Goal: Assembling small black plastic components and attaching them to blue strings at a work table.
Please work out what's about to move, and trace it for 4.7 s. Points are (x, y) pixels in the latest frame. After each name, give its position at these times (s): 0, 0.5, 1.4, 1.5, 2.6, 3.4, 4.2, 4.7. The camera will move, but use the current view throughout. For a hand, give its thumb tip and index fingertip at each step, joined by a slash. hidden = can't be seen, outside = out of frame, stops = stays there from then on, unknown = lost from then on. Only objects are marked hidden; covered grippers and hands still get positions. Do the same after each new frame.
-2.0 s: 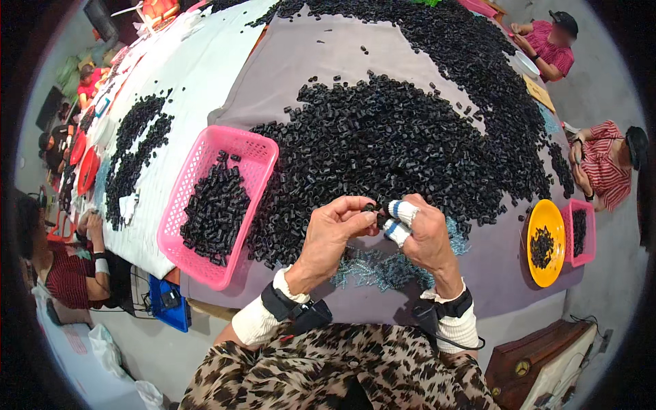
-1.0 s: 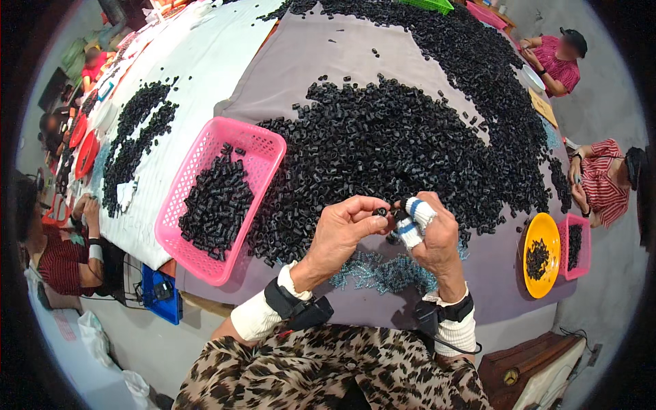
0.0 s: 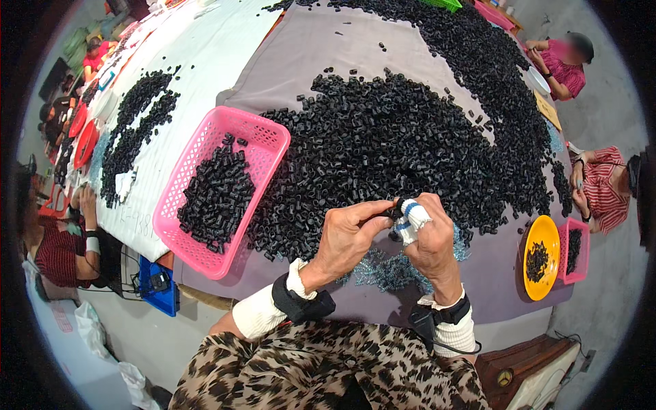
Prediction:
left hand: (386, 219)/(391, 203) (387, 221)/(393, 204) (385, 220)/(391, 205) (384, 221)/(391, 206) (385, 219)/(391, 203) (379, 214)/(385, 201) (377, 202)/(391, 211) (376, 205)/(391, 215)
right hand: (404, 228)/(405, 212) (407, 226)/(403, 206) (405, 221)/(405, 206) (404, 218)/(406, 206) (403, 226)/(405, 209) (402, 226)/(400, 212) (388, 221)/(395, 213) (388, 225)/(396, 215)

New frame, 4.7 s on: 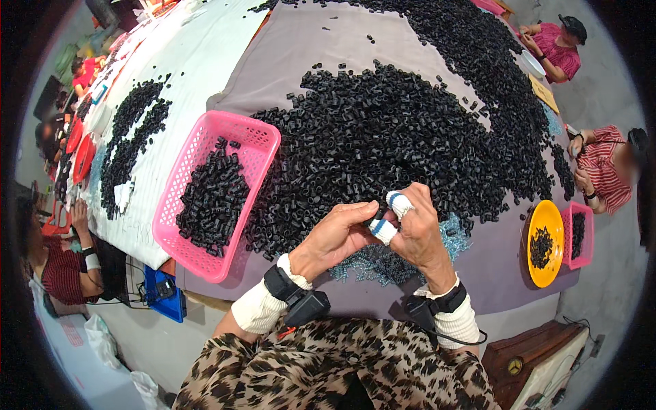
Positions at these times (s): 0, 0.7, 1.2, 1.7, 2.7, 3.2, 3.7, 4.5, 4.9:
small black plastic piece: hidden hidden hidden hidden (353, 200) (349, 199) (352, 206) (372, 220) (371, 207)
left hand: (370, 200)/(386, 208) (370, 193)/(389, 209) (357, 192)/(371, 200) (262, 182)/(283, 180) (343, 198)/(352, 195) (339, 201)/(347, 194) (345, 206)/(352, 200) (368, 226)/(373, 215) (367, 212)/(373, 199)
right hand: (383, 218)/(391, 208) (382, 220)/(392, 211) (389, 209)/(396, 195) (400, 232)/(400, 229) (390, 227)/(393, 223) (389, 229)/(388, 224) (380, 241)/(381, 241) (392, 230)/(393, 222) (385, 207)/(390, 200)

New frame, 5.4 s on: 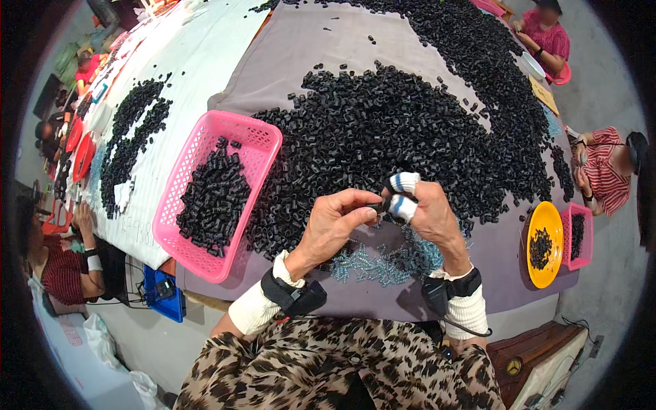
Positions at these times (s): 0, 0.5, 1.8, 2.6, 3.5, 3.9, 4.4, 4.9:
small black plastic piece: (374, 207) (363, 200) (386, 203) (392, 202) (391, 204) (395, 210) stops
left hand: (371, 211)/(377, 200) (359, 203)/(365, 193) (387, 209)/(388, 195) (389, 208)/(393, 195) (390, 212)/(395, 199) (390, 218)/(396, 204) stops
right hand: (389, 204)/(393, 196) (391, 221)/(394, 219) (415, 219)/(413, 213) (408, 216)/(409, 197) (412, 217)/(407, 202) (409, 219)/(407, 203) (408, 230)/(412, 217) (408, 221)/(414, 208)

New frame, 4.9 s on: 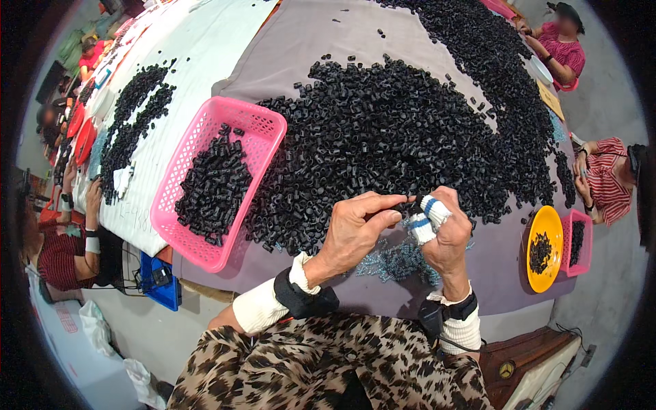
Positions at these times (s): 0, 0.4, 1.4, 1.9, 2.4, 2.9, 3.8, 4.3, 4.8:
small black plastic piece: (403, 208) (402, 209) (398, 203) (356, 188) (309, 172) (261, 156) hidden hidden hidden
left hand: (394, 216)/(402, 200) (394, 215)/(401, 197) (388, 204)/(397, 201) (384, 203)/(395, 211) (382, 188)/(396, 203) (247, 159)/(276, 158) (346, 190)/(358, 191) (344, 205)/(354, 202) (382, 220)/(383, 223)
right hand: (412, 217)/(418, 204) (408, 220)/(417, 208) (399, 216)/(406, 207) (390, 221)/(402, 207) (401, 214)/(408, 204) (401, 203)/(400, 192) (400, 213)/(400, 206) (388, 221)/(390, 213) (396, 225)/(403, 220)

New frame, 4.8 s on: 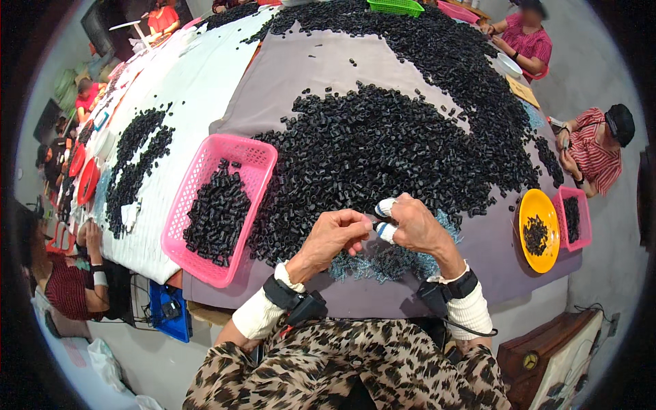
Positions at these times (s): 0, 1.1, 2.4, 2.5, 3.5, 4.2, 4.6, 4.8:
small black plastic piece: hidden hidden (362, 214) (362, 214) (356, 191) (337, 198) (316, 196) (324, 195)
left hand: (367, 223)/(369, 227) (366, 219)/(369, 221) (355, 207)/(363, 200) (356, 208)/(363, 199) (352, 199)/(354, 182) (334, 205)/(336, 193) (318, 202)/(318, 190) (325, 200)/(326, 188)
right hand: (381, 226)/(386, 220) (384, 212)/(382, 206) (373, 216)/(371, 207) (373, 216)/(371, 208) (365, 191)/(362, 188) (352, 208)/(350, 204) (376, 250)/(366, 241) (395, 237)/(388, 229)

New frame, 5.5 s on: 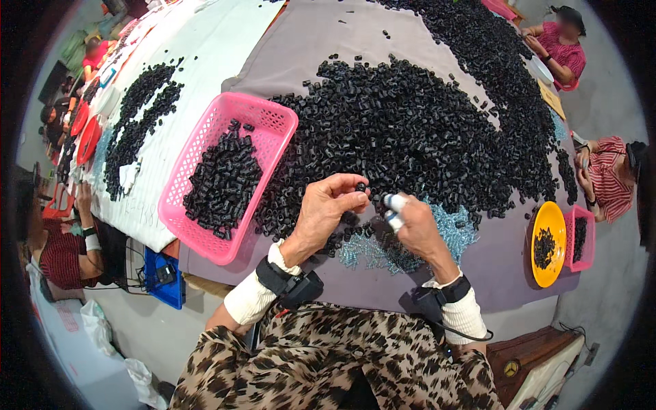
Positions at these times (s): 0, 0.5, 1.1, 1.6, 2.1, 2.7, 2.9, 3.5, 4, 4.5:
small black plastic piece: (361, 188) (388, 189) (391, 181) (394, 185) (395, 189) (407, 191) (407, 192) (406, 194) (403, 199) (401, 201)
small black plastic piece: hidden (400, 202) (405, 190) (406, 196) (404, 199) (418, 192) (416, 191) (413, 194) (409, 197) hidden
left hand: (363, 195)/(364, 182) (392, 194)/(395, 186) (397, 192)/(397, 175) (396, 194)/(397, 181) (396, 198)/(397, 183) (403, 201)/(405, 184) (402, 202)/(405, 183) (399, 201)/(404, 185) (395, 207)/(400, 191) (393, 206)/(397, 195)
right hand: (388, 215)/(386, 211) (402, 204)/(404, 188) (416, 206)/(411, 191) (418, 212)/(413, 194) (420, 214)/(415, 201) (418, 203)/(423, 186) (416, 204)/(422, 187) (417, 210)/(419, 192) (416, 216)/(417, 202) (411, 219)/(415, 211)

